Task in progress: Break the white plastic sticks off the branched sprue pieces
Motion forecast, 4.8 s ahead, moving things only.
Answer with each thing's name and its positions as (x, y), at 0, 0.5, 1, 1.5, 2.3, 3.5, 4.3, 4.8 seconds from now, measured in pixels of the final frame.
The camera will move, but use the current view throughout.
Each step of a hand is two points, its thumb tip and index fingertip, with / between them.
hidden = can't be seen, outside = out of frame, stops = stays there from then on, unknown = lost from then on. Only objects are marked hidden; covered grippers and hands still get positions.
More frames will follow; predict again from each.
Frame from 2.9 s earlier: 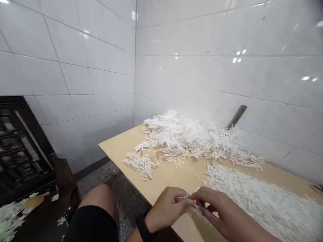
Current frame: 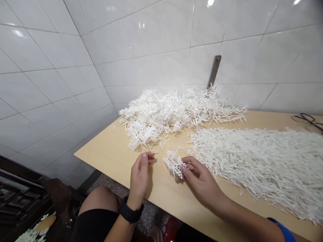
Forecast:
white branched plastic sprue with sticks: (174, 164) (167, 167) (169, 170) (167, 169) (170, 171) (160, 164) (167, 166) (165, 164)
left hand: (147, 155)/(155, 157) (169, 172)/(175, 163) (164, 166)/(167, 170) (159, 163)/(163, 167) (169, 171)/(170, 163) (163, 160)/(170, 173) (171, 165)/(178, 175) (168, 165)/(176, 159)
right hand: (181, 166)/(180, 167) (172, 182)/(166, 179) (171, 181)/(172, 184) (172, 182)/(169, 178) (172, 179)/(169, 179) (177, 183)/(180, 191) (173, 176)/(181, 190) (173, 173)/(168, 171)

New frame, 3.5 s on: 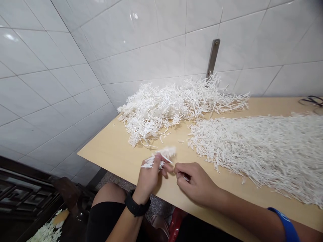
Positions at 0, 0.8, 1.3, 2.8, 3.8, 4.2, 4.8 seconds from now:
white branched plastic sprue with sticks: (160, 158) (168, 160) (165, 157) (164, 158) (151, 155) (163, 158) (159, 160)
left hand: (162, 153)/(170, 166) (171, 158)/(179, 167) (167, 158)/(176, 152) (166, 158)/(179, 153) (159, 153)/(172, 163) (166, 159)/(179, 153) (160, 153)/(170, 160)
right hand: (178, 175)/(181, 182) (173, 169)/(181, 181) (174, 166)/(169, 164) (169, 174)/(176, 179) (173, 186)/(188, 193) (167, 181)/(176, 180) (174, 179)/(186, 189)

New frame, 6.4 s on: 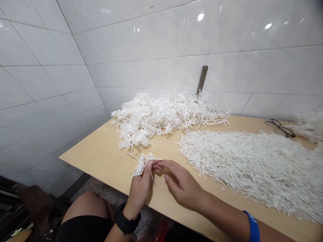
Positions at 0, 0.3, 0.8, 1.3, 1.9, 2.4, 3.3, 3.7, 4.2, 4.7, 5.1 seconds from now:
white branched plastic sprue with sticks: (144, 165) (144, 164) (143, 164) (141, 164) (152, 170) (135, 164) (156, 167) (164, 175) (163, 179) (176, 206) (166, 187)

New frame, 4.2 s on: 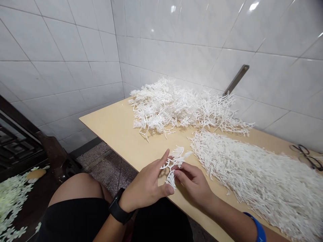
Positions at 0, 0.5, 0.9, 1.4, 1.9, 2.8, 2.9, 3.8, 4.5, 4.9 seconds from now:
white branched plastic sprue with sticks: (175, 165) (184, 191) (175, 172) (160, 157) (175, 167) (175, 169) (171, 166) (173, 169) (170, 172) (154, 156)
left hand: (176, 187)/(172, 152) (173, 184)/(164, 147) (170, 167)/(177, 173) (159, 158)/(171, 153) (170, 164)/(180, 163) (172, 165)/(181, 167) (165, 158)/(174, 162) (167, 160)/(176, 166) (168, 163)/(182, 161) (151, 152)/(167, 151)
right hand: (175, 171)/(172, 176) (176, 178)/(171, 176) (172, 179)/(172, 188) (174, 168)/(169, 165) (170, 177)/(173, 186) (171, 181)/(180, 188) (173, 183)/(182, 192) (170, 186)/(179, 197) (167, 180)/(171, 189) (178, 171)/(173, 175)

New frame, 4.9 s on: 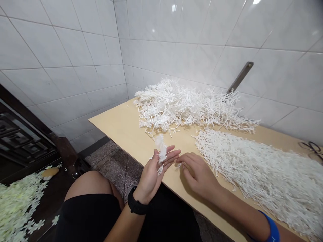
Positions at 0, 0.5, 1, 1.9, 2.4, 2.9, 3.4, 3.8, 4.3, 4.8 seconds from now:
white branched plastic sprue with sticks: (161, 153) (175, 163) (174, 168) (172, 160) (172, 168) (168, 165) (168, 169) (111, 151) (167, 162) (146, 154)
left hand: (158, 149)/(173, 148) (173, 157)/(185, 157) (165, 156)/(176, 146) (168, 154)/(173, 148) (172, 163)/(183, 158) (167, 155)/(171, 161) (168, 160)/(172, 164) (120, 146)/(127, 156) (165, 156)/(176, 154) (139, 145)/(153, 144)
right hand: (184, 168)/(179, 171) (175, 181)/(185, 193) (174, 174)/(173, 174) (180, 159)/(182, 170) (176, 171)/(178, 177) (179, 172)/(189, 186) (183, 176)/(189, 189) (188, 177)/(196, 193) (178, 164)/(177, 173) (184, 163)/(176, 162)

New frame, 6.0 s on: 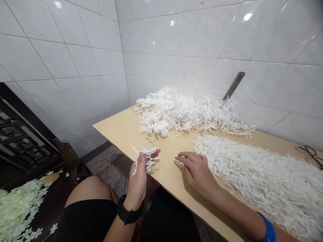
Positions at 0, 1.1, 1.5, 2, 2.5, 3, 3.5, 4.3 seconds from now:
white branched plastic sprue with sticks: (146, 159) (149, 157) (164, 169) (119, 154) (119, 150) (121, 152) (155, 166) (157, 167)
left hand: (141, 151)/(154, 151) (145, 152)/(158, 150) (168, 164)/(178, 165) (115, 148)/(127, 147) (119, 147)/(130, 146) (121, 148)/(132, 147) (159, 161)/(167, 162) (154, 158)/(168, 155)
right hand: (184, 164)/(175, 162) (188, 163)/(179, 160) (170, 182)/(182, 197) (185, 170)/(173, 168) (147, 193)/(138, 169) (192, 146)/(190, 141) (167, 164)/(164, 153) (160, 170)/(158, 175)

